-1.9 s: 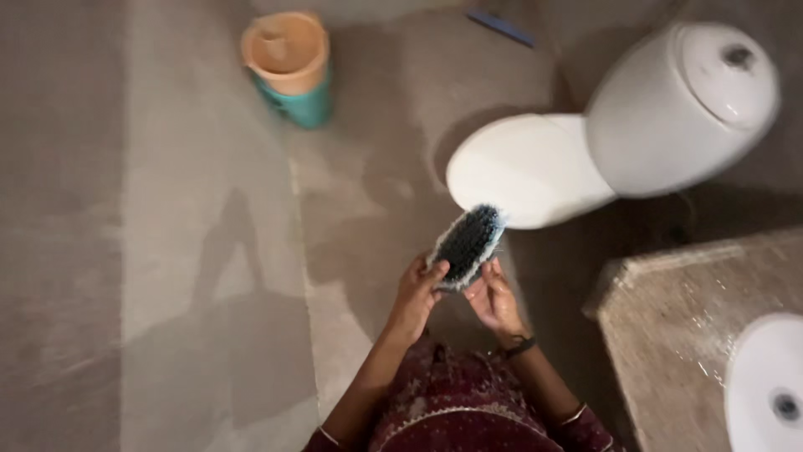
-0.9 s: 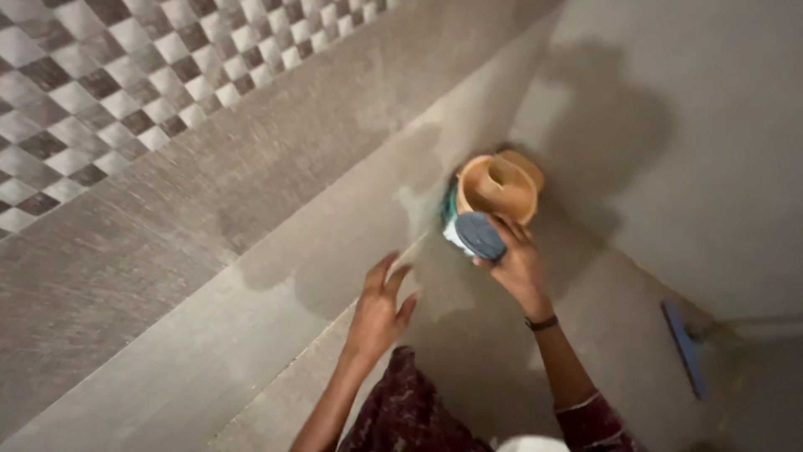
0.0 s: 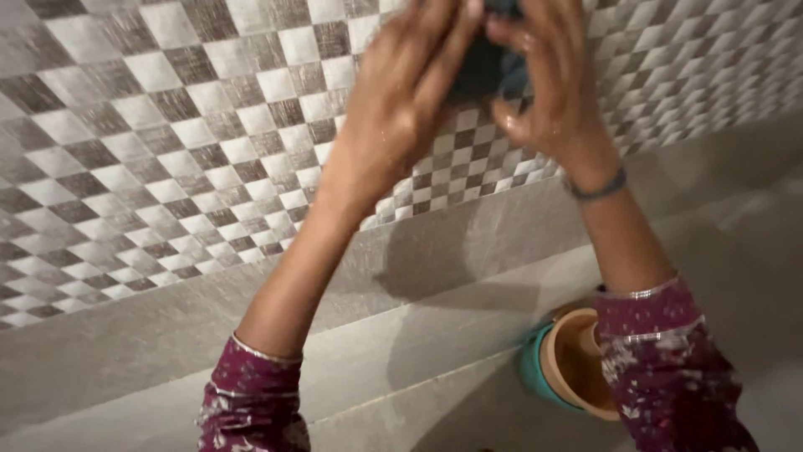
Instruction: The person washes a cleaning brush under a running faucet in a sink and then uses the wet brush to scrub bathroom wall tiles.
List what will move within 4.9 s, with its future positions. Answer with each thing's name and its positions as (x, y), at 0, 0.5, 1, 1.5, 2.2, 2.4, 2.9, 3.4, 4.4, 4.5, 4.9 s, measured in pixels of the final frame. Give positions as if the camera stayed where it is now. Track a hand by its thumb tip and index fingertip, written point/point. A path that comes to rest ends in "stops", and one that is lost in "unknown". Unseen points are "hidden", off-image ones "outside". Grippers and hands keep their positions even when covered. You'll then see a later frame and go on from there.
grey scrub brush with white bristles: (484, 53) (524, 54) (522, 199) (551, 97) (636, 43) (607, 151) outside (474, 203) (364, 109) (373, 121) (405, 233)
left hand: (455, 99)/(465, 34) (484, 98)/(510, 39) (487, 216)/(523, 181) (525, 128)/(559, 83) (602, 95)/(646, 30) (597, 166)/(602, 124) (697, 10)/outside (456, 216)/(430, 195) (328, 116)/(280, 92) (340, 143)/(293, 118) (385, 245)/(361, 223)
right hand: (497, 94)/(503, 38) (551, 69)/(527, 53) (541, 204)/(524, 192) (559, 118)/(552, 96) (631, 77)/(665, 34) (612, 164)/(631, 141) (720, 13)/outside (499, 205)/(522, 172) (410, 101)/(434, 64) (414, 125)/(438, 85) (431, 230)/(451, 196)

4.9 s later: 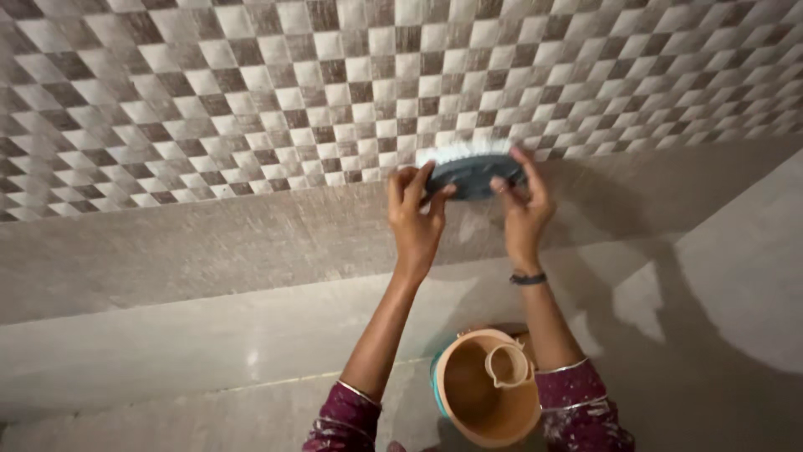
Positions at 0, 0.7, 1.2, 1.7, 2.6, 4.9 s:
grey scrub brush with white bristles: (470, 172) (586, 151) (673, 103) outside outside hidden
left hand: (452, 178)/(435, 153) (570, 156)/(558, 129) (649, 117)/(644, 87) outside (797, 62)/(795, 29) unknown
right hand: (494, 174)/(517, 146) (607, 155)/(627, 130) (694, 112)/(721, 80) outside outside (546, 52)/outside

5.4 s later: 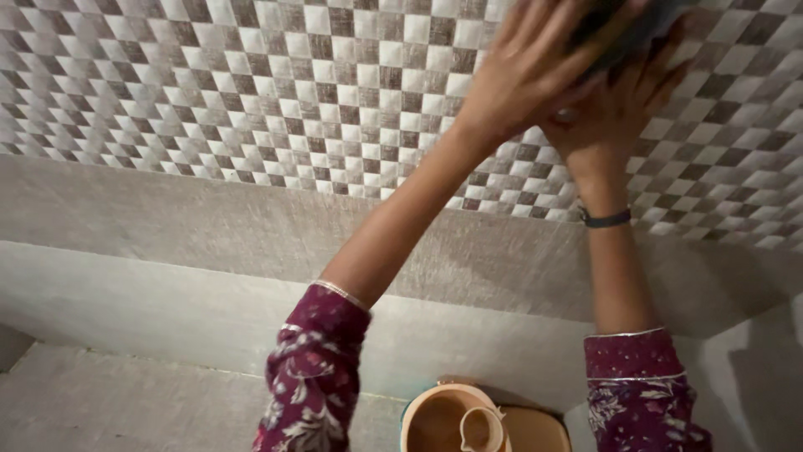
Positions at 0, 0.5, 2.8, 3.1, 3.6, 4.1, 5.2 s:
grey scrub brush with white bristles: (617, 28) hidden (363, 5) (542, 20) (385, 34) (321, 53) (409, 112)
right hand: (525, 106)/(600, 21) (575, 75)/(631, 0) (578, 63)/outside (584, 59)/outside (582, 64)/outside (584, 69)/outside (582, 61)/outside

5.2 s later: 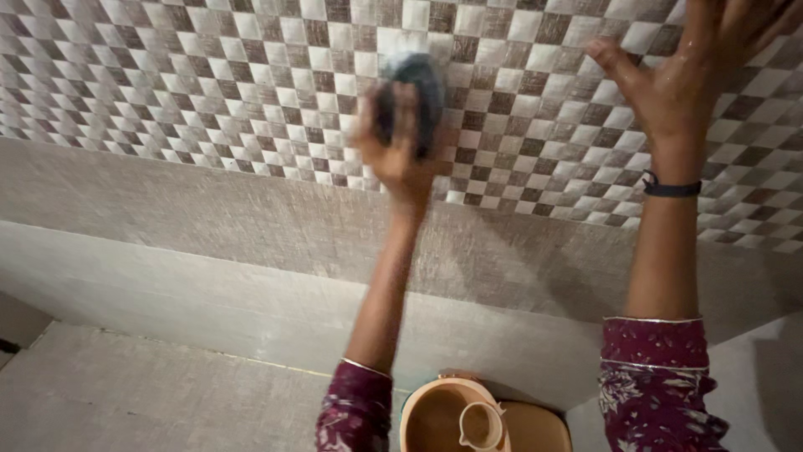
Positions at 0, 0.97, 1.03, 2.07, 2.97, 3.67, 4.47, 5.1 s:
grey scrub brush with white bristles: (409, 100) (517, 188) (532, 193) (668, 45) (615, 6) (699, 6) (601, 106) (429, 33)
left hand: (444, 109)/(407, 92) (528, 220)/(516, 178) (544, 228)/(527, 182) (474, 89)/outside (474, 87)/(487, 3) (477, 93)/(485, 1) (536, 149)/(550, 94) (410, 69)/(370, 11)
right hand: (597, 49)/outside (623, 105)/(682, 37) (625, 117)/(684, 57) (620, 82)/(678, 38) (587, 63)/(634, 13) (635, 50)/outside (596, 147)/(612, 100) (449, 68)/(489, 8)

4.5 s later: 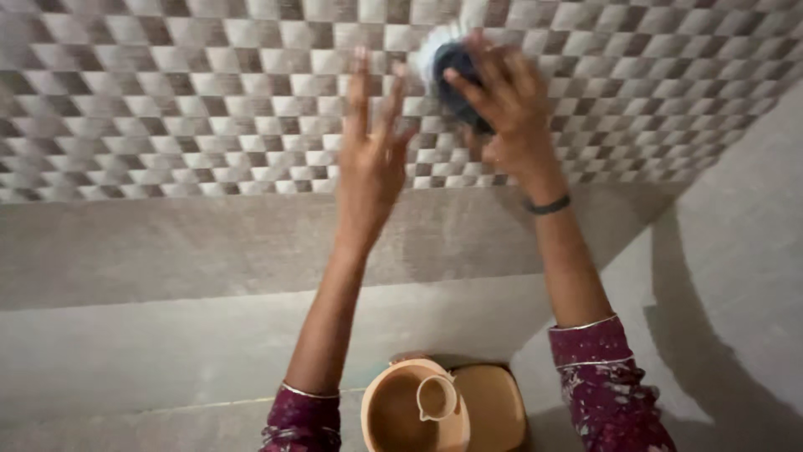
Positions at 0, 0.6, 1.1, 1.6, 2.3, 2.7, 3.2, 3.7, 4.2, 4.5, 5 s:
grey scrub brush with white bristles: (458, 78) (278, 22) outside outside (231, 51) (262, 221) (210, 161) (190, 131) (214, 215) (168, 101) (211, 199)
left hand: (411, 125)/(404, 70) (268, 61)/(205, 2) (210, 7)/outside outside (213, 74)/(150, 41) (251, 227)/(222, 207) (195, 174)/(154, 151) (175, 151)/(124, 125) (198, 223)/(167, 202) (147, 119)/(96, 95) (190, 208)/(162, 188)
right hand: (464, 116)/(463, 72) (311, 56)/outside (251, 12)/outside outside (259, 64)/(285, 20) (284, 227)/(304, 202) (242, 173)/(261, 146) (222, 152)/(244, 119) (237, 224)/(253, 202) (202, 122)/(227, 91) (237, 207)/(254, 183)

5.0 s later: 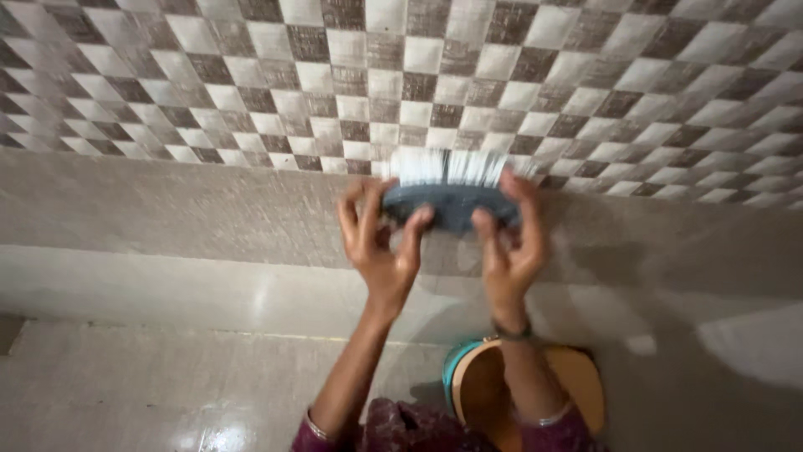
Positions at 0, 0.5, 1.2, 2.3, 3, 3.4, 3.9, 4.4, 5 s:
grey scrub brush with white bristles: (450, 196) (451, 258) (450, 253) (448, 205) (447, 197) (417, 266) (385, 226) (331, 182) (332, 196)
left hand: (420, 206)/(394, 176) (436, 264)/(418, 242) (434, 264)/(416, 243) (419, 225)/(396, 198) (418, 216)/(394, 187) (397, 271)/(377, 255) (360, 238)/(337, 217) (301, 203)/(269, 173) (303, 214)/(276, 186)
right hand: (480, 210)/(510, 179) (470, 271)/(485, 252) (470, 267)/(483, 248) (473, 228)/(498, 202) (472, 219)/(499, 193) (433, 277)/(445, 259) (408, 243)/(423, 221) (365, 209)/(390, 179) (370, 219)/(392, 190)

